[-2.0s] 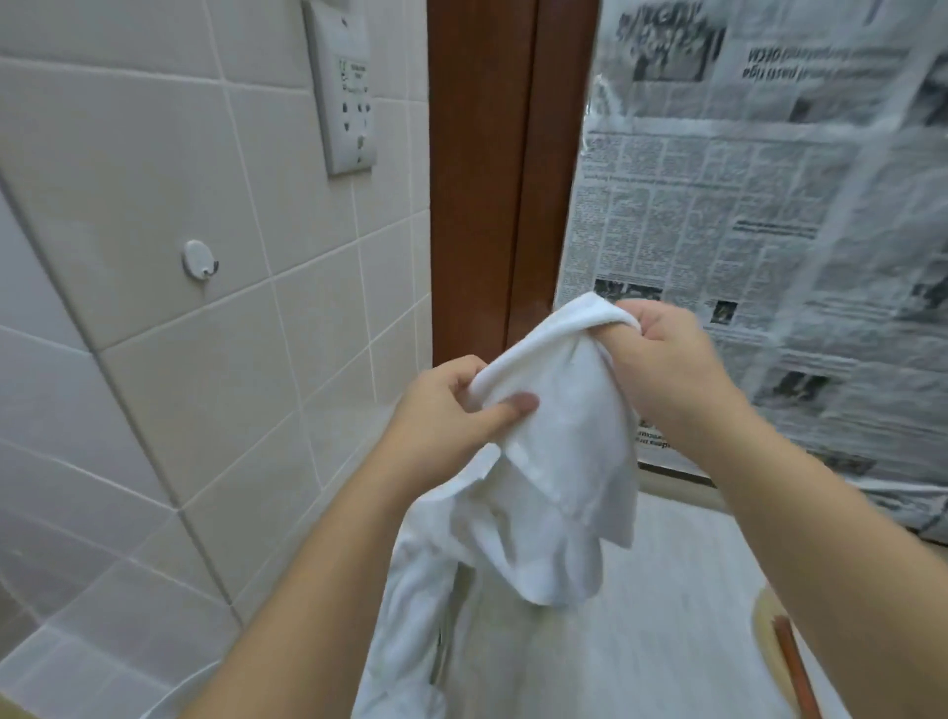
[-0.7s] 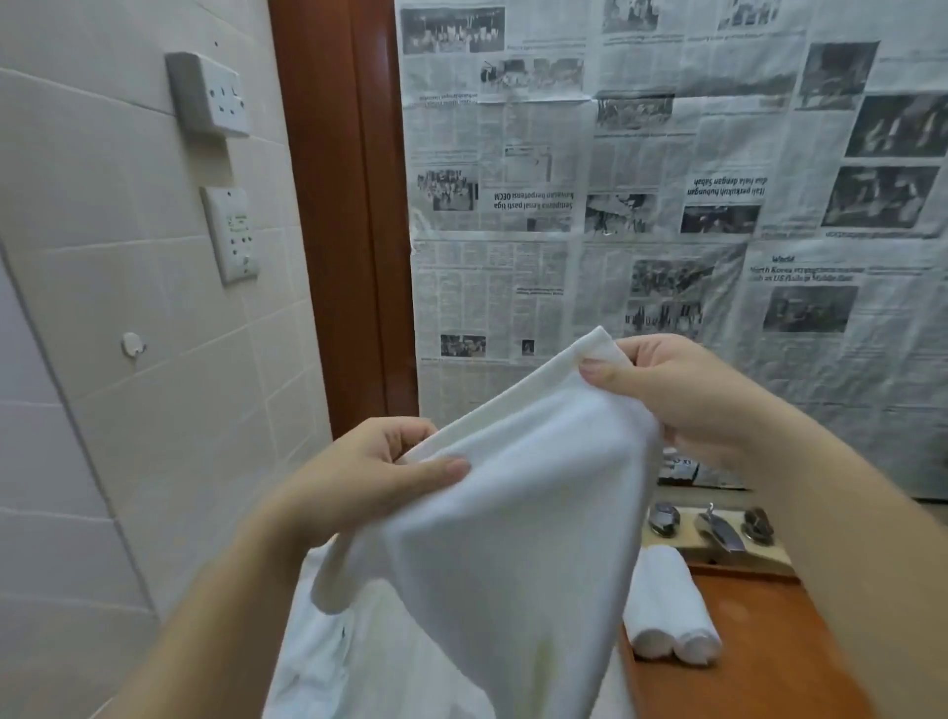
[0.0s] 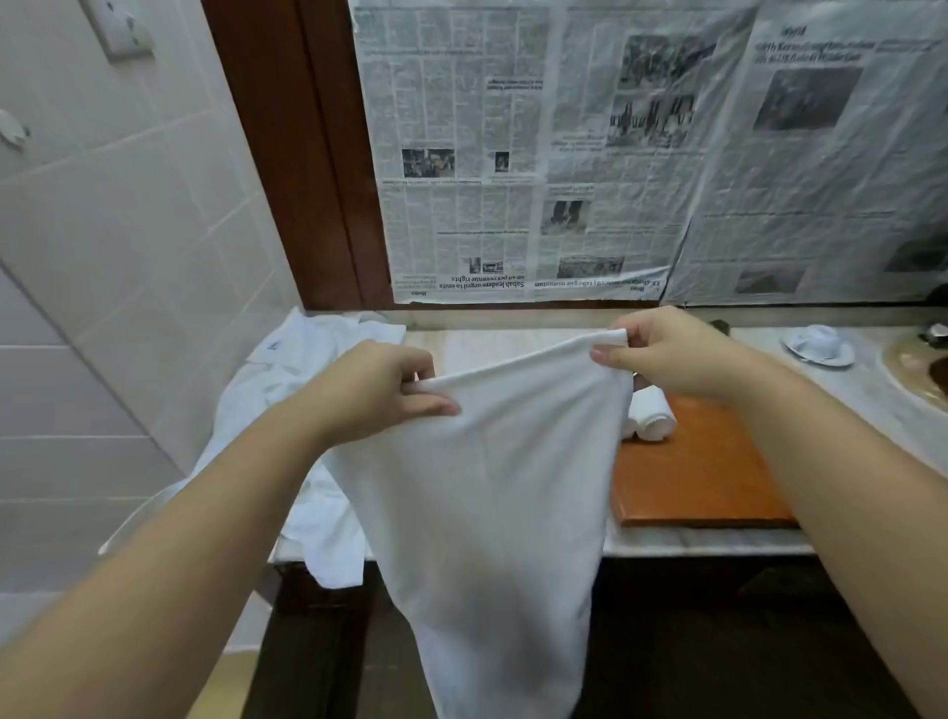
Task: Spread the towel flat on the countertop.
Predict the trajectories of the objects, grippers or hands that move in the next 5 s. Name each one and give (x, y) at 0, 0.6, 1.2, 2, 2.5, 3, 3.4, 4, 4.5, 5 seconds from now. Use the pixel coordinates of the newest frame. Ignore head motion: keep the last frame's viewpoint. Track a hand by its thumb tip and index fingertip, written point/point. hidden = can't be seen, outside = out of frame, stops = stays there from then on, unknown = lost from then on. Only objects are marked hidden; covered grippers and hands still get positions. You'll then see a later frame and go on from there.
white hand towel: (496, 534) (484, 524) (484, 496) (496, 444) (491, 424) (490, 405) (476, 403) (459, 397) (462, 413) (471, 414)
left hand: (456, 410)/(406, 398) (413, 459)/(367, 453) (395, 398)/(397, 401) (423, 339)/(419, 338) (427, 329)/(422, 331) (515, 362)/(506, 372) (537, 382)/(530, 392) (434, 381)/(441, 396) (439, 412)/(435, 423) (446, 424)/(444, 433)
right hand: (590, 352)/(599, 371) (593, 432)/(614, 434) (584, 397)/(600, 407) (552, 345)/(562, 347) (543, 335)/(551, 340) (535, 329)/(543, 326) (511, 303)/(515, 306) (455, 308)/(459, 310) (463, 353)/(467, 350) (463, 342)/(467, 344)

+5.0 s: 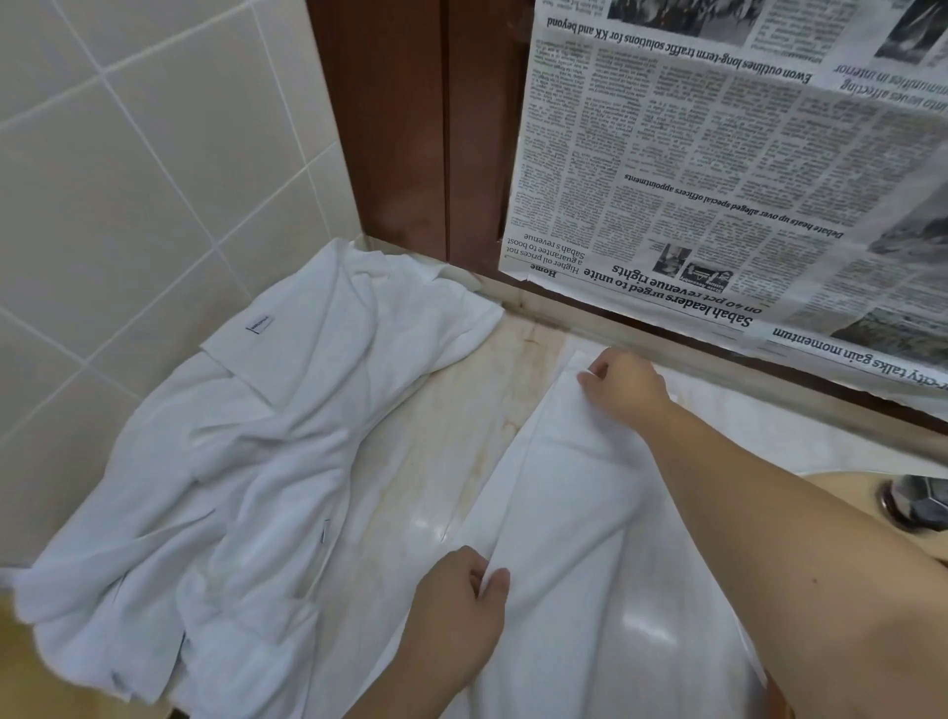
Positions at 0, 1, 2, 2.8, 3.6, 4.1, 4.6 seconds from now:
white hand towel: (551, 541) (543, 527) (529, 582) (506, 599) (504, 585) (500, 585) (508, 567)
left hand: (499, 564)/(488, 586) (454, 519)/(455, 547) (453, 668)/(425, 686) (342, 705)/outside (324, 684)/(319, 709) (338, 664)/(333, 693) (486, 646)/(431, 588)
right hand: (586, 374)/(593, 380) (596, 352)/(603, 359) (578, 362)/(593, 369) (584, 374)/(599, 352) (568, 400)/(577, 368) stops

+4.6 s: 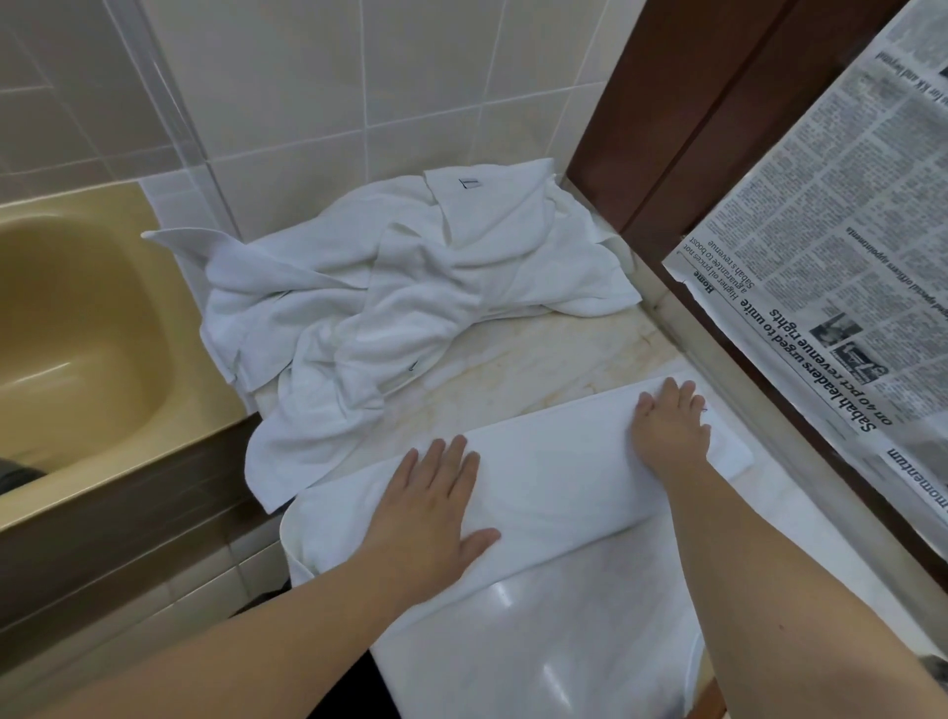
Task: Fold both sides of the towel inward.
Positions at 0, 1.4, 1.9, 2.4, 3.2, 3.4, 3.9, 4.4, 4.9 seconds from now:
white hand towel: (526, 489) (537, 478) (563, 493) (580, 476) (565, 493) (565, 492) (563, 493) (557, 491) (543, 496)
left hand: (489, 517)/(466, 457) (517, 555)/(487, 452) (536, 574)/(530, 470) (542, 550)/(538, 463) (405, 549)/(408, 538) (399, 549)/(397, 541) (375, 541)/(400, 536) (351, 532)/(392, 518) (414, 574)/(439, 506)
right hand: (652, 399)/(673, 388) (515, 467)/(535, 420) (619, 429)/(625, 391) (598, 475)/(614, 451) (448, 630)/(459, 635) (463, 638)/(464, 654) (448, 668)/(443, 687) (411, 676)/(433, 644) (404, 663)/(412, 657)

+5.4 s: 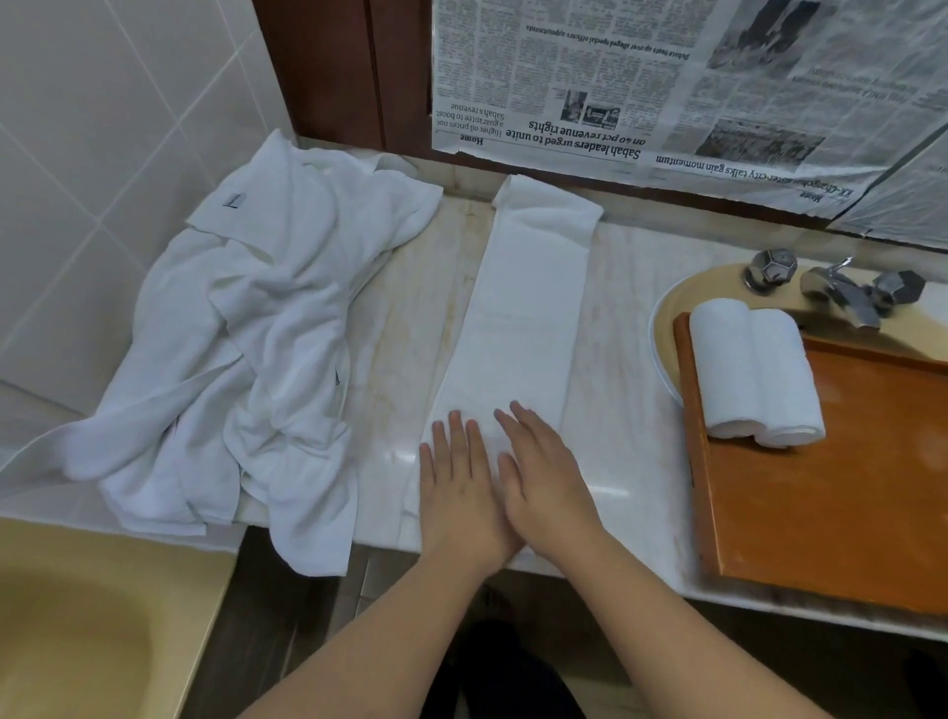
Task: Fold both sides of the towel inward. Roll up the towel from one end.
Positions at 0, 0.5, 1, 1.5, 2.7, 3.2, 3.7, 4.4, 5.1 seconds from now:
white hand towel: (511, 356) (511, 368) (505, 363) (523, 354) (528, 377) (528, 370) (527, 369) (529, 353) (528, 353)
left hand: (524, 492)/(467, 420) (549, 492)/(469, 416) (548, 493)/(468, 417) (492, 509)/(470, 460) (454, 523)/(466, 508) (456, 519)/(467, 497) (459, 479)/(461, 469) (461, 469)/(471, 465) (479, 494)/(490, 465)
right hand: (505, 449)/(500, 409) (471, 314)/(500, 283) (486, 290)/(513, 249) (519, 539)/(510, 501) (567, 557)/(563, 539) (573, 545)/(564, 523) (574, 513)/(556, 498) (577, 501)/(560, 482) (550, 517)/(539, 478)

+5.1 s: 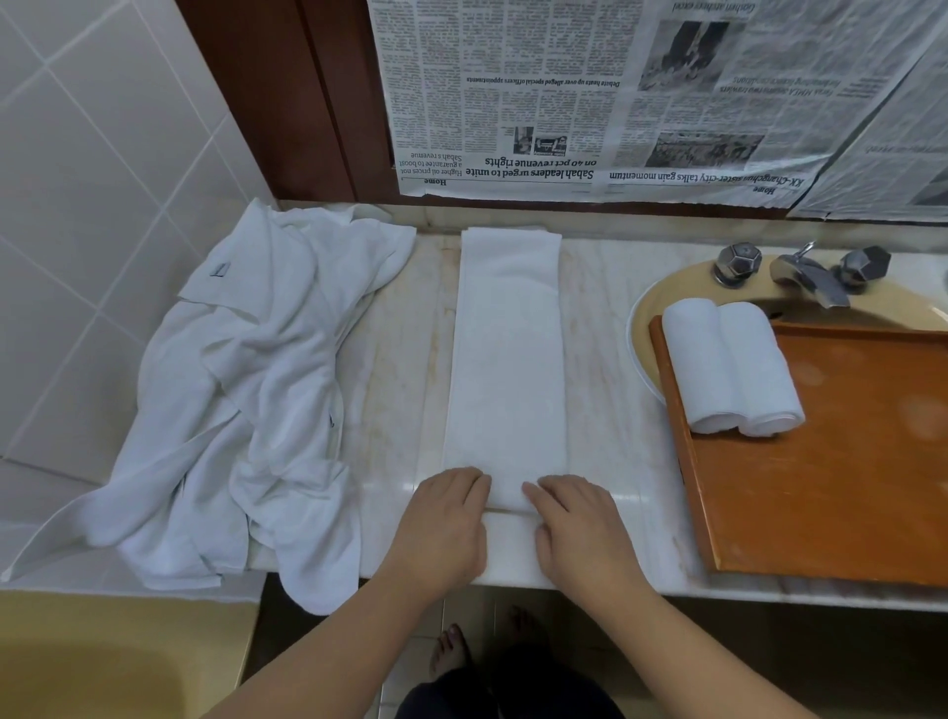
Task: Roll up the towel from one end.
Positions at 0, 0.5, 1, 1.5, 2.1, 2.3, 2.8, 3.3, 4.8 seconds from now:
left hand: (476, 516)/(484, 487) (485, 473)/(493, 471) (491, 492)/(486, 471) (474, 459)/(480, 452) (468, 482)/(472, 459) (464, 464)/(473, 451) (470, 472)/(469, 464) (460, 465)/(468, 453) (464, 479)/(474, 450)
right hand: (548, 531)/(532, 494) (558, 485)/(533, 466) (559, 504)/(546, 479) (564, 463)/(549, 461) (566, 491)/(556, 467) (569, 468)/(551, 453) (565, 491)/(565, 466) (569, 473)/(558, 459) (544, 453)/(550, 448)

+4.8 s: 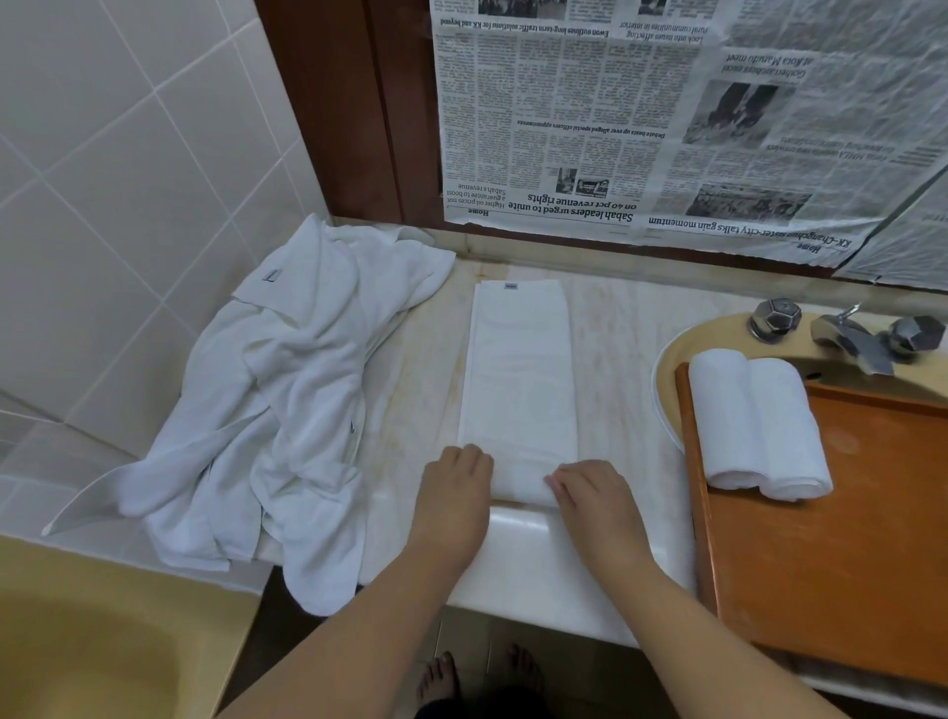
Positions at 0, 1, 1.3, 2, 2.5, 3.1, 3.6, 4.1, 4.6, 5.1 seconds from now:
left hand: (471, 501)/(484, 474) (490, 438)/(482, 439) (499, 434)/(485, 444) (501, 443)/(498, 429) (497, 421)/(479, 418) (496, 422)/(482, 412) (498, 424)/(476, 433) (490, 448)/(480, 438) (495, 437)/(474, 423) (498, 446)/(489, 429)
right hand: (553, 486)/(560, 482) (541, 442)/(558, 453) (536, 431)/(558, 441) (542, 444)/(542, 433) (532, 418)/(576, 421) (538, 417)/(549, 422) (543, 445)/(546, 426) (557, 427)/(558, 428) (568, 444)/(568, 435) (566, 452)/(565, 433)

